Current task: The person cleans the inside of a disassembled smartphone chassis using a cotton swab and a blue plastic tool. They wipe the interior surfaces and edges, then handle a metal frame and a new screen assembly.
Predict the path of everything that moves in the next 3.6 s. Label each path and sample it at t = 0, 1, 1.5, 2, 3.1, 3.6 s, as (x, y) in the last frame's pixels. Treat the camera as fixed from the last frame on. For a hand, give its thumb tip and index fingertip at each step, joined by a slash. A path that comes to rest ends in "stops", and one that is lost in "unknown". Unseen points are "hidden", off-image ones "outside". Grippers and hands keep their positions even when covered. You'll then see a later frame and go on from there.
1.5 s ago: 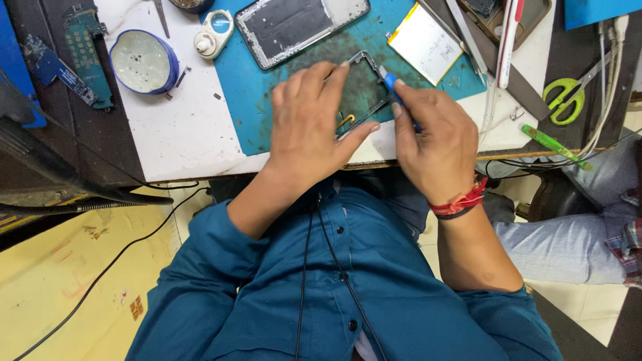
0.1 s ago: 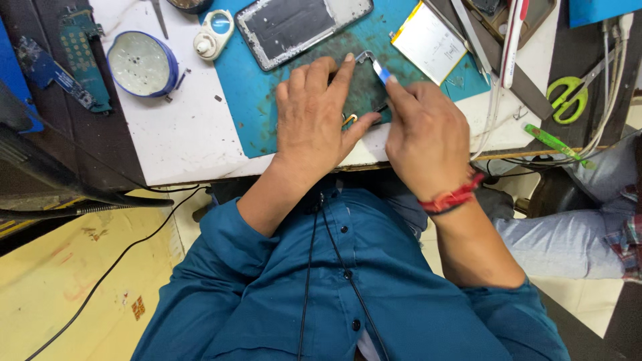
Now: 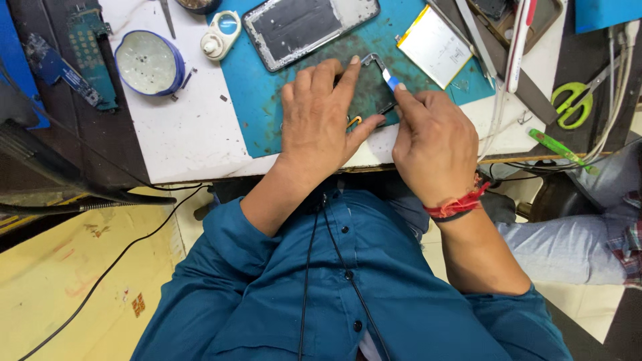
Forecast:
blue plastic blade tool: (398, 89) (401, 94) (391, 80) (463, 57) (446, 79) (447, 66)
smartphone chassis: (309, 24) (309, 24) (309, 24) (309, 24) (309, 24) (280, 8)
left hand: (377, 121)/(354, 57) (376, 122)/(356, 57) (375, 124)/(354, 60) (371, 142)/(345, 61) (354, 112)/(316, 28) (296, 53)/outside
right hand: (401, 108)/(394, 83) (403, 110)/(394, 83) (393, 98)/(386, 74) (446, 70)/(470, 40) (498, 57)/(498, 90) (447, 104)/(459, 101)

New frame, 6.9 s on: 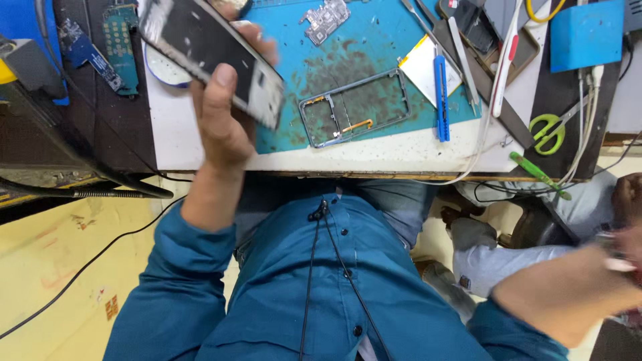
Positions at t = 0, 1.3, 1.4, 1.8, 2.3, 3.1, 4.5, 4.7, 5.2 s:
smartphone chassis: (211, 55) (282, 115) (277, 113) (285, 110) (322, 75) (241, 5) (312, 144) (293, 132) (270, 119)
yellow Meetoo package: hidden (358, 60) (350, 64) (370, 106) (384, 106) (362, 22) stops
silver-backed screen with flex cable: hidden (460, 62) (484, 49) (449, 50) stops
black Meetoo screen assembly: hidden hidden hidden hidden hidden (518, 114) (348, 117) (360, 113) (362, 133)
left hand: (240, 78)/(236, 28) (307, 112)/(303, 91) (301, 112)/(298, 89) (307, 127)/(313, 92) (383, 174)/(385, 36) outside (279, 146)/(337, 119) (237, 137)/(315, 102) (214, 131)/(288, 82)

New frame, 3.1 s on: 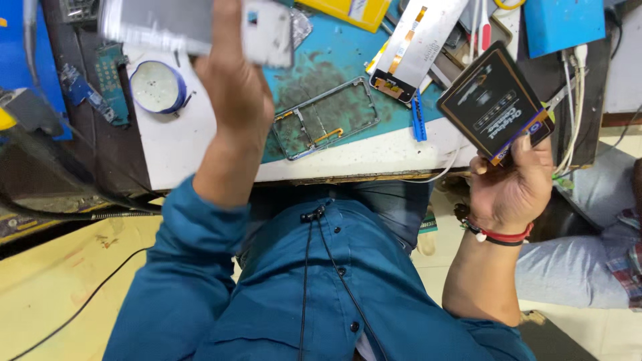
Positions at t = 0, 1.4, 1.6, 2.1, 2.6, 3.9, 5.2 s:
smartphone chassis: (198, 25) (288, 150) (266, 140) (241, 129) (265, 136) (260, 133) (279, 145)
black Meetoo screen assembly: (496, 102) (316, 122) (324, 117) (329, 135) (303, 128) (259, 130) (279, 143)
left hand: (236, 10)/outside (253, 154)/(313, 123) (211, 149)/(287, 109) (187, 145)/(258, 92) (244, 169)/(281, 108) (263, 132)/(280, 97) (238, 134)/(245, 115)
right hand: (521, 135)/(517, 118) (321, 177)/(340, 123) (330, 184)/(349, 133) (338, 191)/(354, 143) (304, 189)/(315, 149) (319, 179)/(315, 157) (331, 172)/(325, 173)

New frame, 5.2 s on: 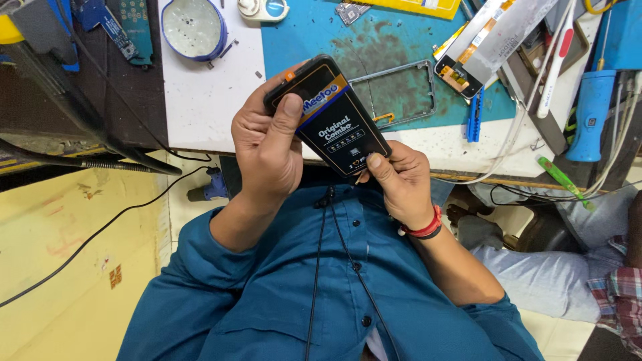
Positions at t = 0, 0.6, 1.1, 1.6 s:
smartphone chassis: (327, 120) (308, 109) (339, 109) (337, 109)
black Meetoo screen assembly: (328, 117) (308, 111) (339, 111) (337, 111)
left hand: (294, 100)/(302, 80) (337, 120)/(318, 51) (342, 124)/(341, 83) (326, 112)/(332, 84)
right hand: (373, 158)/(363, 158) (353, 178)/(364, 145) (368, 165)/(358, 149) (350, 170)/(347, 151)

